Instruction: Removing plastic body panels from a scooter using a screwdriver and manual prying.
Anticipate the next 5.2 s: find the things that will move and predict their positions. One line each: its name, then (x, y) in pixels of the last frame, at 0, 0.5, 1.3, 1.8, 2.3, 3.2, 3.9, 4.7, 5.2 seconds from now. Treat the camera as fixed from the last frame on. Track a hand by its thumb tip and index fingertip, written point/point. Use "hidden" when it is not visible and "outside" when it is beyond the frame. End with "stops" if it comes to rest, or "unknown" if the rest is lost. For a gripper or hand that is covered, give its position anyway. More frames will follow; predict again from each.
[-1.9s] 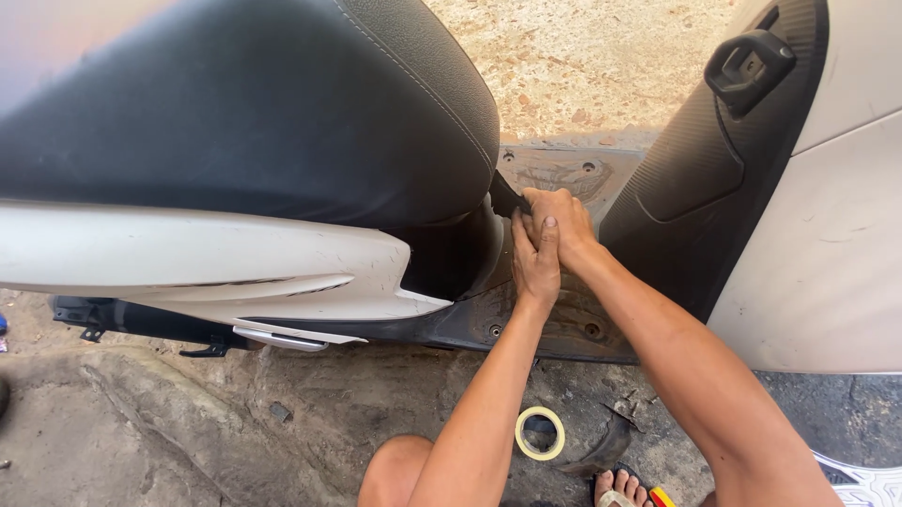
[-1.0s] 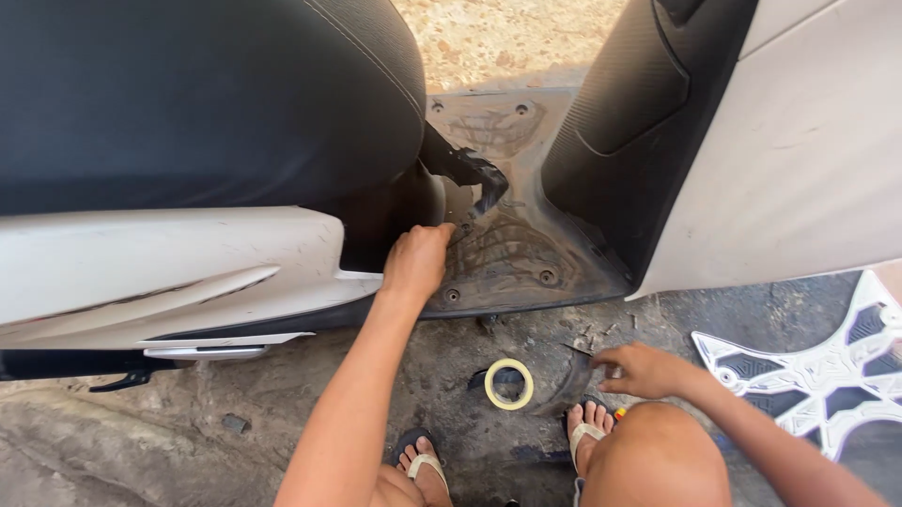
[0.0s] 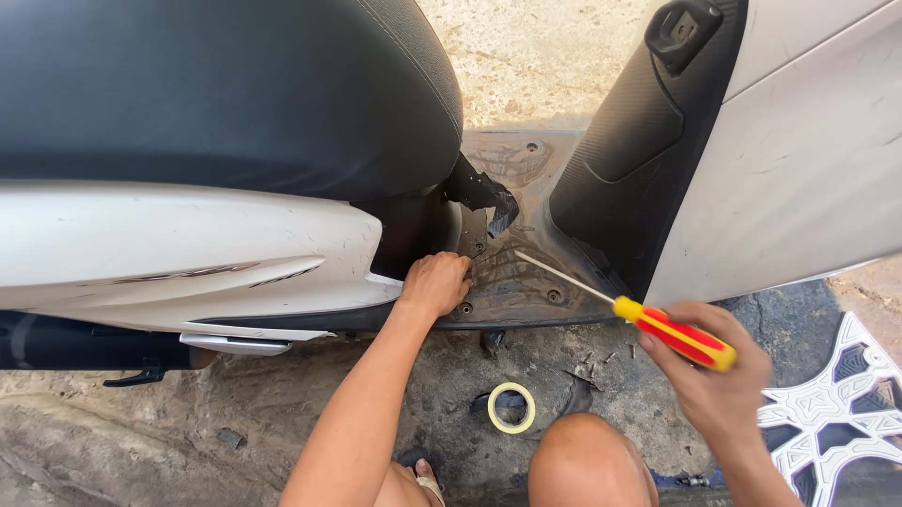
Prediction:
red and yellow screwdriver: (630, 311) (567, 259) (548, 217) (538, 252) (564, 271) (568, 240) (571, 234) (563, 234) (563, 235)
black carbon-pattern trim piece: (486, 193) (486, 193) (486, 193) (486, 193) (486, 193) (486, 193) (519, 170) (503, 177) (507, 170)
left hand: (462, 282)/(455, 277) (464, 281)/(461, 272) (457, 298)/(454, 292) (456, 284)/(457, 279) (481, 279)/(481, 276) (478, 206)/(475, 215) (481, 209)/(473, 211) (470, 214)/(466, 225) (462, 209)/(463, 209)
right hand: (644, 345)/(668, 312) (587, 273)/(594, 260) (566, 238)/(581, 226) (555, 282)/(559, 253) (592, 304)/(591, 278) (592, 270)/(586, 253) (595, 261)/(589, 244) (595, 265)/(583, 245) (594, 266)/(584, 237)

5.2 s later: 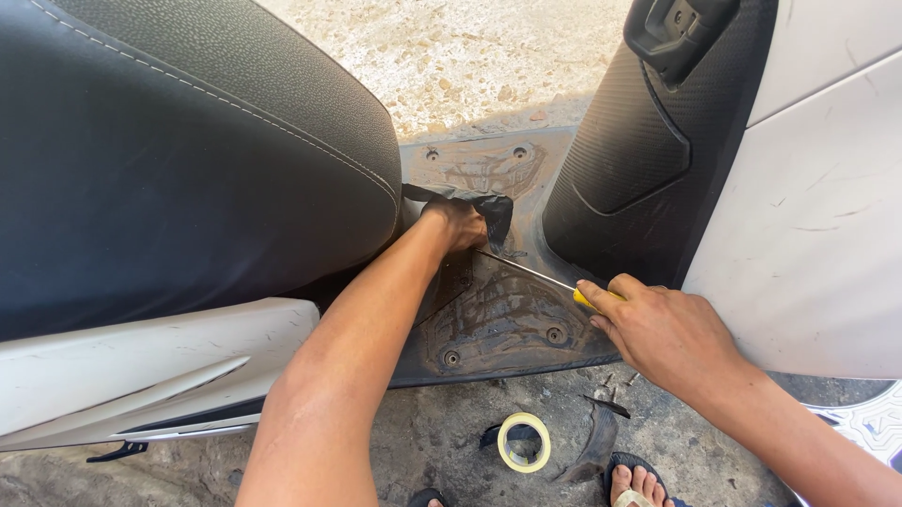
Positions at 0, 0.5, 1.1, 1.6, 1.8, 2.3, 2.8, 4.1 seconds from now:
red and yellow screwdriver: (558, 284) (544, 306) (535, 325) (533, 324) (537, 330) (568, 371) (611, 428) (599, 402)
black carbon-pattern trim piece: (485, 204) (480, 206) (483, 217) (479, 222) (479, 223) (482, 225) (474, 218) (477, 233)
left hand: (453, 232)/(456, 229) (463, 241)/(453, 239) (455, 247)/(451, 243) (463, 289)/(460, 267) (494, 291)/(476, 256) (502, 266)/(486, 252) (508, 264)/(483, 234) (502, 247)/(481, 238)
right hand: (602, 315)/(588, 278) (569, 339)/(569, 299) (553, 357)/(551, 320) (553, 355)/(550, 319) (553, 359)/(553, 323) (587, 406)/(591, 368) (619, 431)/(622, 421) (476, 274)/(474, 294)

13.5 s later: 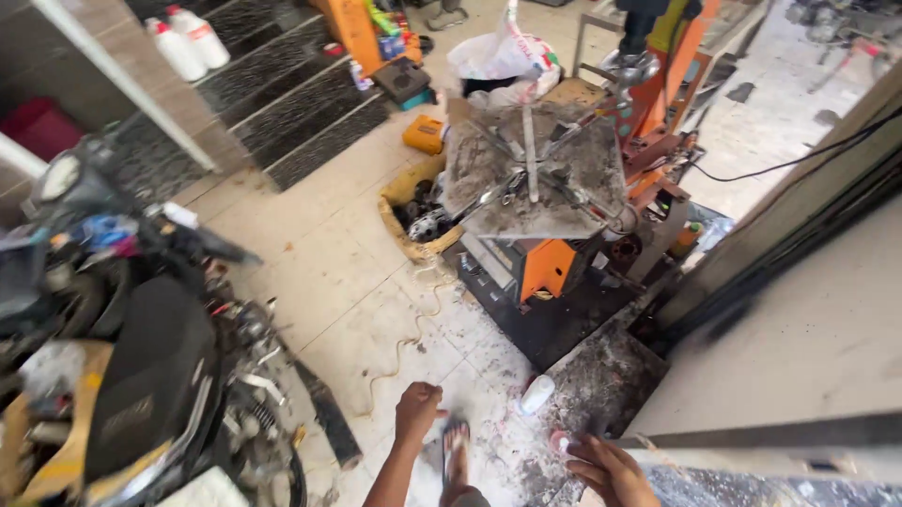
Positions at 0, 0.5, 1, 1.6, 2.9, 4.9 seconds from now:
black key fob with keys: hidden (504, 200) (521, 223) outside outside hidden
left hand: (438, 391)/(437, 393) (499, 226)/(503, 234) (521, 241)/(522, 251) outside outside unknown

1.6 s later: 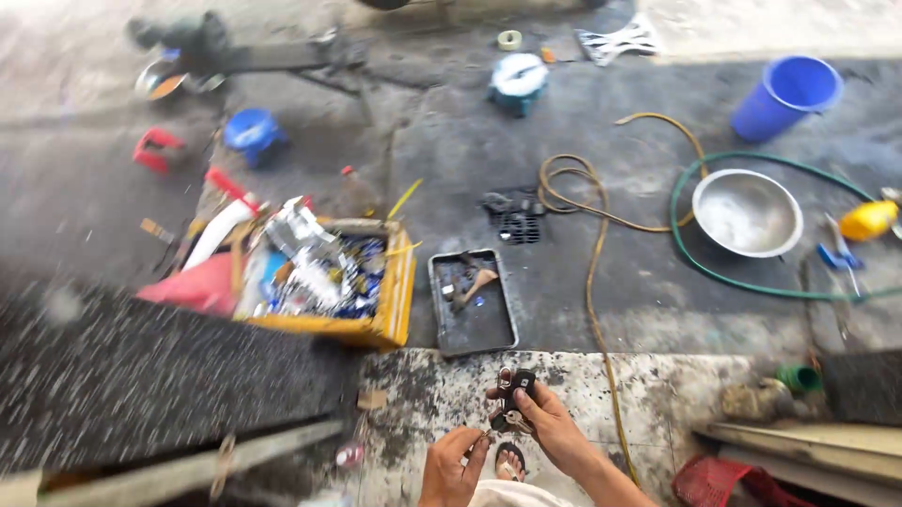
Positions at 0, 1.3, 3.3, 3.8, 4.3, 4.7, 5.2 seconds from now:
black key fob with keys: (517, 396) (533, 60) hidden hidden outside outside outside
left hand: (484, 444)/(486, 440) (516, 46)/(529, 54) unknown
right hand: (520, 395)/(503, 379) (566, 13)/(549, 17) outside outside outside outside outside

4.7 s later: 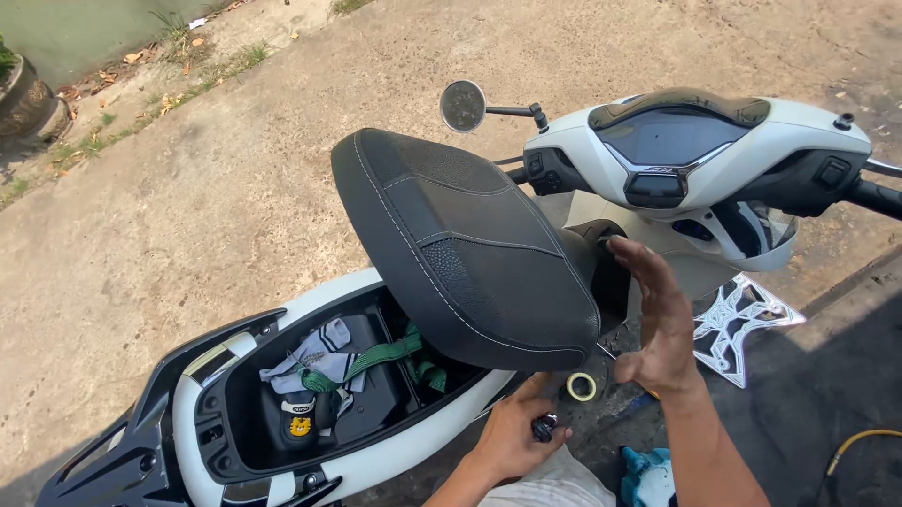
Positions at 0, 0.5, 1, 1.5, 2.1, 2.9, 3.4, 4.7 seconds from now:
black key fob with keys: (544, 427) (504, 457) (401, 401) (414, 406) (455, 393) (471, 381) (471, 373) (553, 384)
black scooter seat: (472, 253) (519, 208) (494, 217) stops
left hand: (562, 441)/(552, 429) (514, 463)/(507, 452) (403, 415)/(401, 391) (411, 417)/(405, 406) (464, 402)/(453, 394) (467, 388)/(463, 383) (470, 372)/(462, 370) (558, 391)/(552, 391)
right hand: (600, 379)/(623, 255) (569, 322)/(615, 253) (603, 410)/(631, 355) outside/(640, 481) (714, 444)/(700, 424) (606, 413)/(596, 405) (554, 303)/(551, 294) (591, 343)/(579, 330)

